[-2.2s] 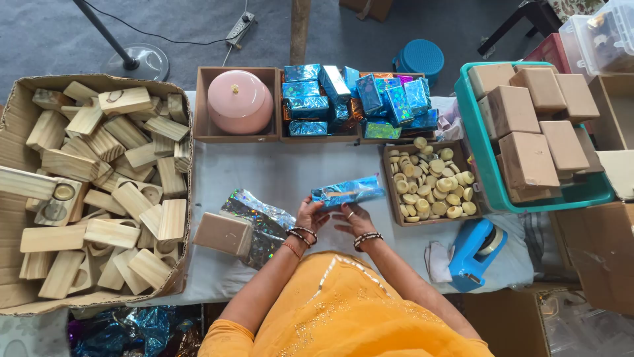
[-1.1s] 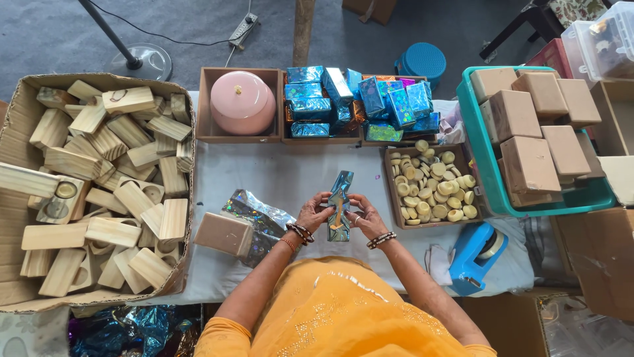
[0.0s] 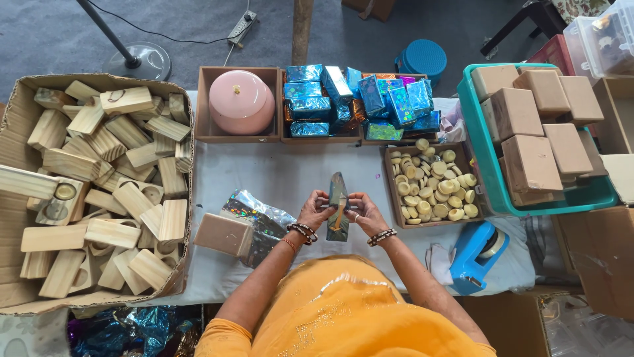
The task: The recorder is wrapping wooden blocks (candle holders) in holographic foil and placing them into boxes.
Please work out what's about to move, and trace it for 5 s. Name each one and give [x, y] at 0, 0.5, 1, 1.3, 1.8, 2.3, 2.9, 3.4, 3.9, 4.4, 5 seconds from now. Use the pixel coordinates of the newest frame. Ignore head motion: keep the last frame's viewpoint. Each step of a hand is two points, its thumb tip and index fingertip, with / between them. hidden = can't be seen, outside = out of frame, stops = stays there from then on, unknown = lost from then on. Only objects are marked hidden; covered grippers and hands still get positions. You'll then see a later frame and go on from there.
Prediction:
left hand: [335, 207]/[328, 197] [337, 208]/[336, 201] [336, 211]/[335, 194] [337, 209]/[338, 205] [336, 210]/[344, 202] [339, 206]/[324, 179] [338, 213]/[329, 185] [341, 216]/[332, 188] [342, 217]/[335, 188] [337, 213]/[326, 197] [342, 214]/[340, 204]
right hand: [346, 210]/[349, 198] [348, 213]/[344, 203] [350, 221]/[342, 206] [346, 216]/[346, 203] [347, 212]/[344, 199] [345, 204]/[345, 194] [362, 184]/[361, 186] [354, 186]/[357, 186] [345, 196]/[353, 195] [357, 202]/[355, 199] [350, 212]/[348, 207]

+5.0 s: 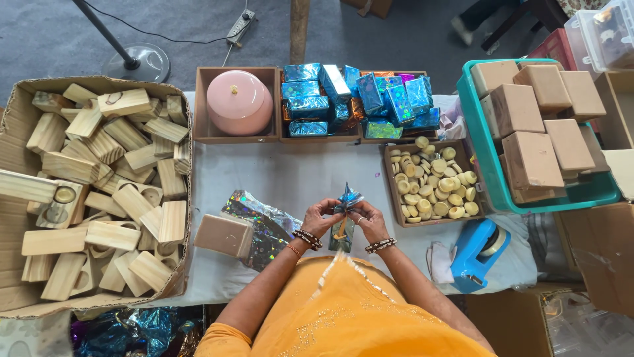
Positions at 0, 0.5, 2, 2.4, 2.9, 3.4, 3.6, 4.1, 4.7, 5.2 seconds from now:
block wrapped in blue holographic foil: [344, 219] [343, 217] [342, 223] [344, 222] [340, 220] [337, 217] [338, 216] [334, 217] [331, 212] [318, 206]
left hand: [343, 214]/[341, 205] [340, 210]/[342, 197] [330, 208]/[338, 202] [337, 214]/[326, 201] [333, 202]/[334, 200] [335, 208]/[328, 193] [336, 208]/[329, 195] [333, 207]/[329, 199] [331, 205]/[328, 195] [316, 198]/[315, 193]
right hand: [351, 213]/[349, 208] [348, 214]/[353, 194] [347, 210]/[343, 204] [348, 211]/[356, 201] [344, 211]/[354, 194] [346, 207]/[342, 201] [347, 206]/[344, 198] [344, 210]/[341, 200] [353, 210]/[353, 201] [501, 249]/[501, 253]

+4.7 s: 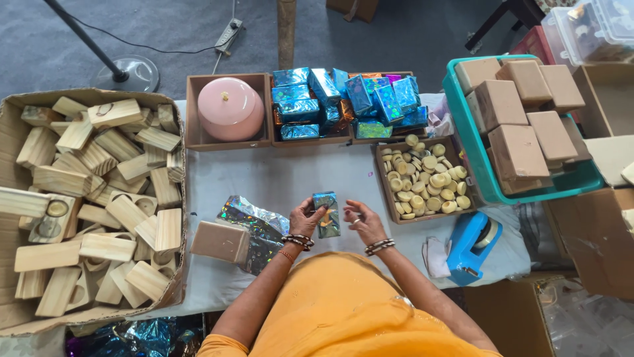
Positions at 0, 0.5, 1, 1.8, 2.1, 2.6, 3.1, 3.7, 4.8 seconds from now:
left hand: [325, 207]/[322, 198] [311, 201]/[309, 196] [316, 207]/[314, 201] [319, 208]/[317, 200] [321, 209]/[320, 201] [327, 211]/[321, 201] [331, 214]/[319, 202] [327, 210]/[318, 200] [306, 196]/[313, 200]
right hand: [348, 212]/[347, 202] [493, 242]/[494, 246] [473, 251]/[470, 256] [459, 269]/[456, 273] [458, 273]/[458, 274] [382, 239]/[381, 237] [336, 212]/[339, 217] [332, 211]/[344, 218] [349, 219]/[348, 204]

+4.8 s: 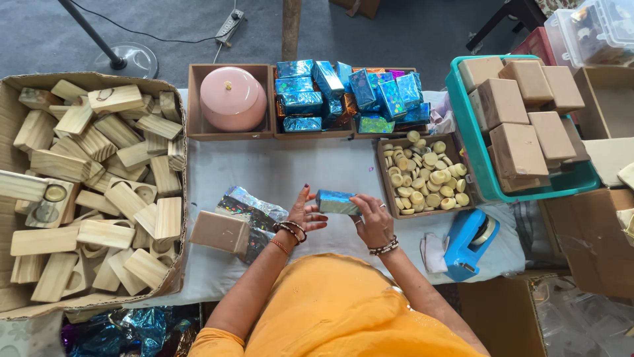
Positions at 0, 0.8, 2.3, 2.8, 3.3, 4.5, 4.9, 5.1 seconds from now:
block wrapped in blue holographic foil: [338, 202] [335, 210] [305, 86] stops
left hand: [309, 189]/[315, 195] [320, 210]/[311, 192] [312, 218]/[309, 214] [313, 217]/[310, 212] [304, 214]/[301, 210] [320, 240]/[321, 231] stops
right hand: [353, 213]/[353, 198] [356, 210]/[354, 202] [318, 88]/[327, 88] [347, 160]/[349, 158] [388, 249]/[389, 243] [365, 242]/[361, 222] stops

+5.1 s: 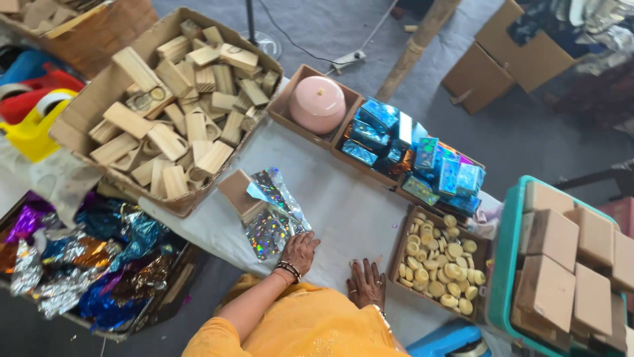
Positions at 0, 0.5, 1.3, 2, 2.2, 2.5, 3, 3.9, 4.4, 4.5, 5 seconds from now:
bare wooden candle holder block: [214, 159] [214, 159] [214, 159] [269, 174] [311, 212] [320, 240] [332, 228] [332, 249] [341, 262] [346, 268] [349, 255]
small white wiping cloth: hidden hidden hidden [354, 240] [317, 208] [320, 214] [295, 224] [353, 235] [349, 229] [357, 236] [357, 252]
left hand: [312, 250]/[318, 240] [285, 241]/[294, 231] [225, 169]/[206, 157] [259, 168]/[270, 172] [306, 195]/[318, 198] [326, 229]/[333, 227] [325, 226]/[332, 230] [338, 237]/[344, 243] [346, 236]/[360, 249] [350, 240]/[359, 261] [351, 243]/[353, 237]
right hand: [349, 281]/[355, 261] [354, 277]/[359, 260] [352, 276]/[358, 262] [353, 239]/[356, 236] [313, 222]/[316, 215] [327, 216]/[323, 212] [304, 226]/[302, 218] [365, 233]/[356, 225] [357, 235]/[354, 227] [371, 235]/[359, 239] [368, 262]/[365, 255]

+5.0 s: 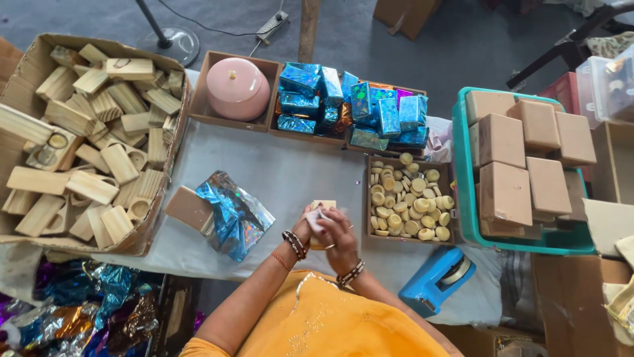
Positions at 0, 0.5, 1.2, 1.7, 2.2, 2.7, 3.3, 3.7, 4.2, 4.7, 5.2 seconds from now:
bare wooden candle holder block: [322, 222] [319, 231] [302, 221] [298, 193] [309, 216] [297, 200] [296, 201] [307, 220] [296, 196] [309, 220] [300, 209]
small white wiping cloth: [315, 220] [313, 204] [291, 205] [308, 217] [325, 190] [275, 187] [314, 192] [302, 200] [304, 202] [333, 187] [288, 190]
left hand: [320, 211]/[321, 203] [310, 205]/[322, 205] [301, 194]/[319, 201] [288, 176]/[288, 173] [304, 220]/[305, 192] [292, 181]/[311, 187] [293, 185]/[305, 185] [305, 195]/[316, 191] [291, 183]/[280, 179] [308, 227]/[315, 204] [302, 189]/[313, 194]
right hand: [332, 225]/[328, 219] [319, 211]/[315, 195] [295, 198]/[290, 193] [321, 200]/[304, 199] [324, 187]/[327, 187] [275, 199]/[277, 188] [323, 183]/[320, 185] [310, 185]/[305, 185] [301, 198]/[300, 196] [331, 182]/[327, 181] [284, 198]/[282, 185]

